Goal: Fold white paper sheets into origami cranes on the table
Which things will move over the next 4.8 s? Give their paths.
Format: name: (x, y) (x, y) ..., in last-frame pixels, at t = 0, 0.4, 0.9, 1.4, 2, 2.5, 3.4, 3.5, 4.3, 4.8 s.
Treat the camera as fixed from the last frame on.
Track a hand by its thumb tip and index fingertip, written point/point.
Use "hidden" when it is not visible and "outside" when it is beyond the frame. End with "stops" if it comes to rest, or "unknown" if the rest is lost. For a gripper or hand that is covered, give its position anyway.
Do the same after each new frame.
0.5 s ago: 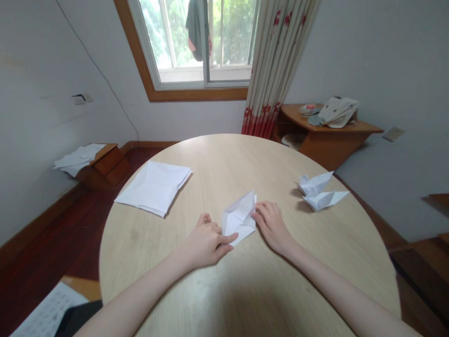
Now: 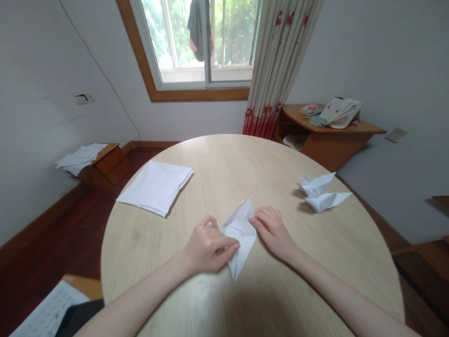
white paper folded into a diamond: (241, 235) (241, 260) (240, 272) (243, 270) (244, 266) (242, 258) (244, 256) (245, 255) (242, 245) (238, 240)
left hand: (236, 244)/(237, 247) (235, 227)/(226, 218) (239, 235)/(235, 238) (233, 223)/(235, 236) (233, 225)/(230, 234) (229, 220)/(223, 231) (223, 225)/(225, 214) (235, 264)/(238, 243) (243, 262)/(229, 258) (242, 256)/(229, 255)
right hand: (251, 217)/(255, 229) (243, 232)/(250, 244) (239, 243)/(248, 256) (238, 239)/(246, 251) (238, 237)/(247, 247) (242, 242)/(247, 245) (245, 232)/(240, 225) (245, 231)/(243, 227) (248, 227)/(242, 228) (259, 243)/(252, 251)

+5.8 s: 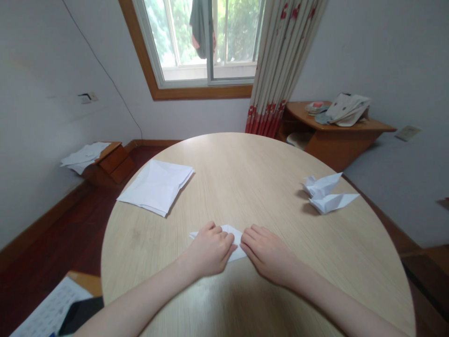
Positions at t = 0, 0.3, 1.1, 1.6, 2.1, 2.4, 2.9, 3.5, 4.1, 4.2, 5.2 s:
white paper folded into a diamond: (236, 242) (234, 242) (231, 241) (228, 240) (229, 236) (229, 235) (231, 237) (235, 241) (234, 240) stops
left hand: (236, 246)/(227, 249) (233, 245)/(224, 247) (232, 244)/(220, 246) (228, 243)/(217, 246) (228, 237)/(218, 245) (229, 237)/(220, 245) (225, 237)/(220, 247) (235, 247)/(227, 248) (227, 254)/(212, 247) (225, 254)/(210, 245) (215, 247)/(205, 232)
right hand: (243, 244)/(246, 251) (241, 240)/(246, 244) (249, 239)/(259, 237) (257, 233)/(268, 235) (253, 224)/(259, 230) (244, 234)/(250, 240) (237, 249)/(242, 255) (240, 242)/(242, 245) (238, 248)/(242, 245) stops

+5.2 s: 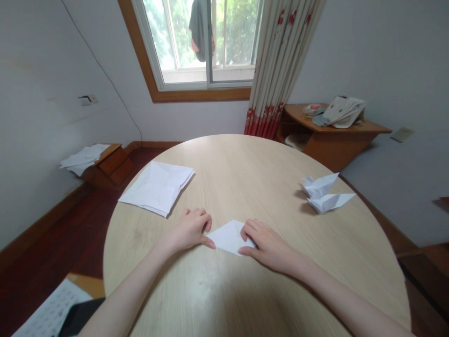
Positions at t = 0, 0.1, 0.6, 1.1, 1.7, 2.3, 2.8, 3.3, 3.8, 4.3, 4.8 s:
left hand: (216, 247)/(206, 232) (216, 246)/(206, 232) (230, 251)/(221, 228) (240, 248)/(237, 245) (238, 240)/(235, 242) (239, 241)/(232, 243) (237, 238)/(230, 241) (238, 240)/(230, 241) (236, 242)/(230, 236) (234, 244)/(230, 239) (229, 243)/(229, 239)
right hand: (240, 249)/(245, 243) (242, 247)/(248, 241) (245, 245)/(252, 240) (243, 251)/(250, 241) (244, 244)/(249, 243) (244, 237)/(246, 243) (243, 237)/(244, 241) (245, 237)/(244, 241) (246, 238)/(247, 240) (249, 241)/(250, 238) (255, 241)/(255, 234)

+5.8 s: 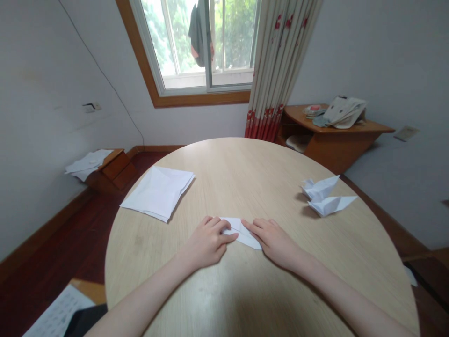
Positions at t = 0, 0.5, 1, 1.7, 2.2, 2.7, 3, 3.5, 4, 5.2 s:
white paper folded into a diamond: (237, 231) (237, 235) (235, 236) (232, 238) (237, 238) (238, 239) (238, 236) (238, 238) (237, 240) (239, 241)
left hand: (225, 242)/(238, 238) (234, 239)/(232, 234) (232, 240)/(232, 228) (231, 240)/(230, 239) (238, 251)/(237, 247) (230, 248)/(236, 247) (237, 246)/(234, 248) (235, 241)/(229, 246) (236, 244)/(228, 247) (233, 254)/(221, 245)
right hand: (256, 232)/(240, 222) (248, 240)/(241, 234) (245, 246)/(245, 254) (243, 247)/(231, 228) (242, 250)/(233, 231) (243, 246)/(238, 236) (244, 243)/(239, 240) (243, 239)/(245, 244) (243, 239)/(248, 246) (250, 246)/(260, 240)

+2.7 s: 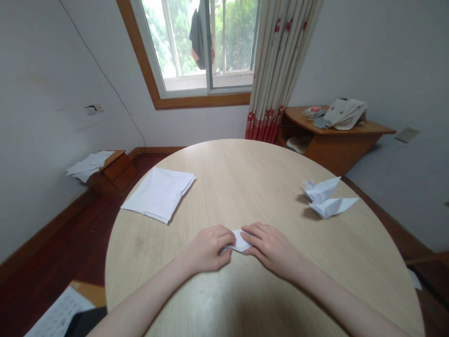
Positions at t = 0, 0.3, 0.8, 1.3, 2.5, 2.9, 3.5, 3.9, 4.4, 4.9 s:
left hand: (231, 250)/(236, 249) (237, 248)/(235, 250) (236, 243)/(230, 248) (237, 246)/(228, 249) (234, 256)/(222, 247) (231, 257)/(221, 243) (234, 248)/(242, 241) (234, 246)/(238, 246) (232, 245)/(237, 246) (234, 246)/(237, 249)
right hand: (244, 248)/(239, 238) (245, 245)/(240, 242) (244, 241)/(246, 246) (243, 241)/(249, 248) (251, 248)/(261, 242) (257, 247)/(265, 240) (256, 245)/(262, 240) (252, 242)/(249, 240) (246, 244)/(236, 243) (246, 242)/(240, 246)

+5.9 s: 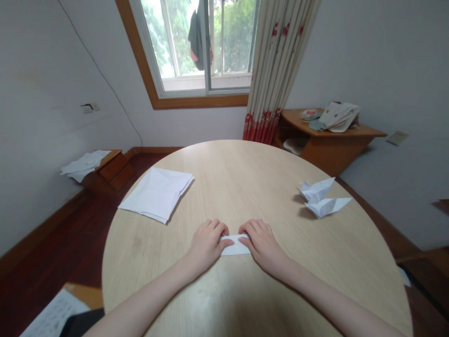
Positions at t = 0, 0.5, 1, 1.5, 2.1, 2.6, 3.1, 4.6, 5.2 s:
left hand: (232, 240)/(227, 238) (234, 246)/(228, 240) (233, 245)/(230, 242) (235, 244)/(234, 245) (230, 239)/(231, 246) (233, 246)/(231, 244) (231, 245)/(233, 245) (234, 247)/(236, 251) (230, 242)/(236, 246)
right hand: (241, 235)/(240, 237) (242, 237)/(242, 239) (243, 238)/(243, 242) (244, 241)/(244, 248) (246, 240)/(246, 249) (247, 246)/(245, 252) (246, 247)/(244, 253) (242, 245)/(240, 252) (244, 237)/(239, 243)

